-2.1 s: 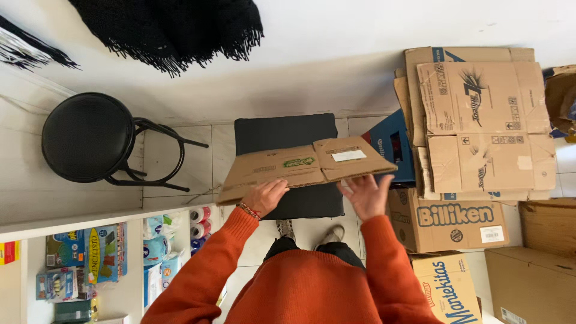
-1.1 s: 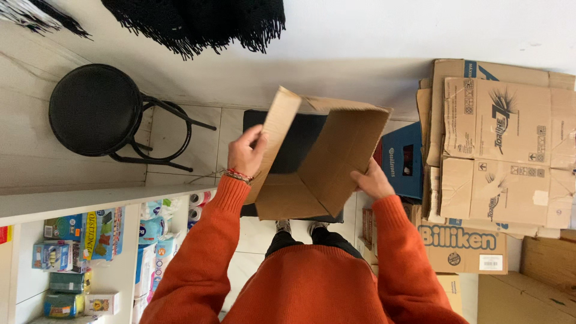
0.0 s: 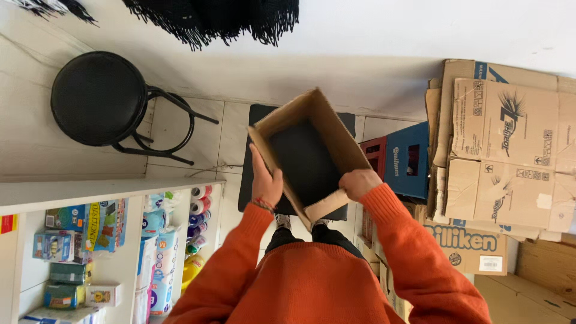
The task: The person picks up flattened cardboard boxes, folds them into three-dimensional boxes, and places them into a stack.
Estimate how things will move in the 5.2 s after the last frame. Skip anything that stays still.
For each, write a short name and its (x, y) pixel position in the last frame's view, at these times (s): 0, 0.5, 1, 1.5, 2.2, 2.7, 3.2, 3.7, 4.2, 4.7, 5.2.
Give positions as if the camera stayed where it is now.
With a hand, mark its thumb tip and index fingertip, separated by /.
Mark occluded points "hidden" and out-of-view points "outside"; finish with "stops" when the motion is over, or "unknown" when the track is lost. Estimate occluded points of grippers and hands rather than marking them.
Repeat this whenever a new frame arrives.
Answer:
small cardboard box with green logo: (309, 157) (315, 156) (319, 163) (321, 160) (316, 157) (311, 149) (315, 156) (318, 155) (323, 159) (322, 164) (316, 156)
left hand: (274, 169)/(253, 144) (279, 171)/(258, 157) (291, 193)/(277, 186) (301, 179)/(292, 165) (272, 196)/(256, 169) (283, 173)/(269, 131) (286, 183)/(270, 167) (284, 174)/(270, 167) (286, 169)/(293, 148) (295, 164)/(305, 150) (334, 159)/(320, 130)
right hand: (345, 192)/(344, 193) (345, 172)/(340, 155) (345, 175)/(352, 151) (333, 173)/(362, 148) (388, 163)/(386, 127) (374, 167)/(359, 153) (384, 165)/(368, 137) (390, 160)/(373, 150) (365, 166)/(359, 145) (352, 184)/(359, 166) (366, 170)/(374, 149)

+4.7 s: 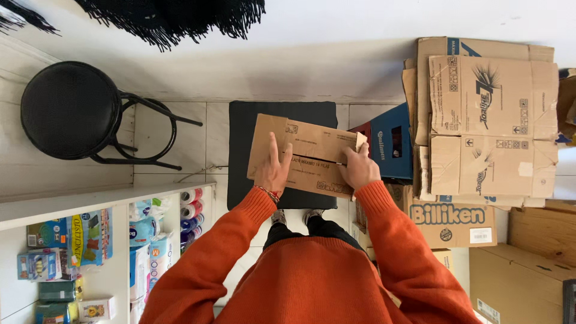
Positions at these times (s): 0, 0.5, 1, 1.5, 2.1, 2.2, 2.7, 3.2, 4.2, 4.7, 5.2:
small cardboard box with green logo: (306, 155) (299, 147) (298, 147) (301, 148) (303, 148) (304, 149) (306, 149) (306, 154) (301, 157) (300, 154) (296, 163)
left hand: (278, 157)/(286, 142) (317, 148)/(300, 121) (313, 118)/(297, 112) (276, 150)/(287, 143) (269, 136)/(256, 130) (268, 134)/(258, 124) (272, 140)/(243, 124) (254, 138)/(249, 139) (271, 192)/(240, 154) (268, 172)/(244, 175) (284, 180)/(271, 154)
right hand: (337, 172)/(343, 153) (349, 156)/(354, 134) (334, 171)/(328, 158) (294, 164)/(293, 147) (292, 158)/(308, 169) (291, 163)/(307, 172) (326, 160)/(326, 147) (345, 152)/(353, 153) (350, 147)/(351, 148) (353, 155)/(341, 145) (322, 181)/(326, 167)

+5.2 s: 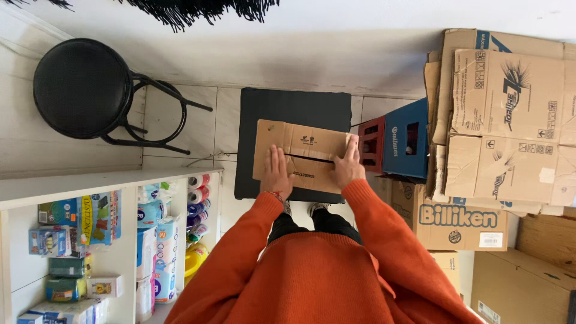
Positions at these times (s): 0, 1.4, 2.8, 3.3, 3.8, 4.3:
small cardboard box with green logo: (304, 156) (295, 147) (302, 155) (305, 156) (302, 151) (309, 152)
left hand: (291, 172)/(280, 145) (327, 112)/(297, 119) (272, 155)/(264, 145) (281, 165)/(288, 141) (279, 158)/(249, 144) (271, 160)/(256, 150)
right hand: (330, 176)/(335, 161) (338, 171)/(337, 156) (292, 189)/(310, 182) (294, 175)/(303, 163) (341, 140)/(358, 137) (348, 161)/(358, 158)

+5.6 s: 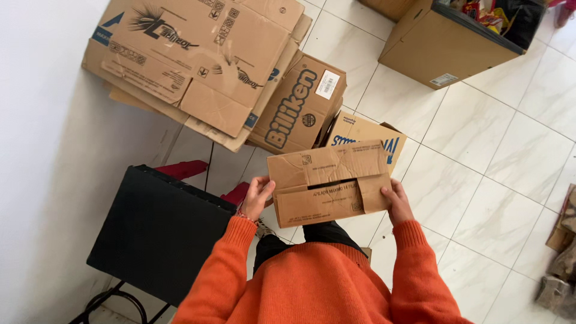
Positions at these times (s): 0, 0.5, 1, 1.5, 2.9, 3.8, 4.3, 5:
small cardboard box with green logo: (329, 184) (316, 110) (317, 105) (320, 111) (325, 89) stops
cardboard box with black palm logo: (205, 50) (205, 50) (205, 50) (208, 41) (157, 184) (147, 276) (152, 258) (115, 250)
left hand: (274, 179)/(271, 177) (286, 143)/(265, 142) (267, 152)/(268, 158) (225, 109)/(199, 127) (154, 266)/(90, 303) outside/(156, 322) (174, 304)/(169, 295) (111, 318)/(118, 320)
right hand: (382, 185)/(385, 175) (353, 101)/(366, 80) (344, 100)/(364, 75) (336, 100)/(360, 82) (243, 126)/(242, 119) (177, 214)/(177, 205) (168, 207)/(176, 198) (167, 207)/(153, 198)

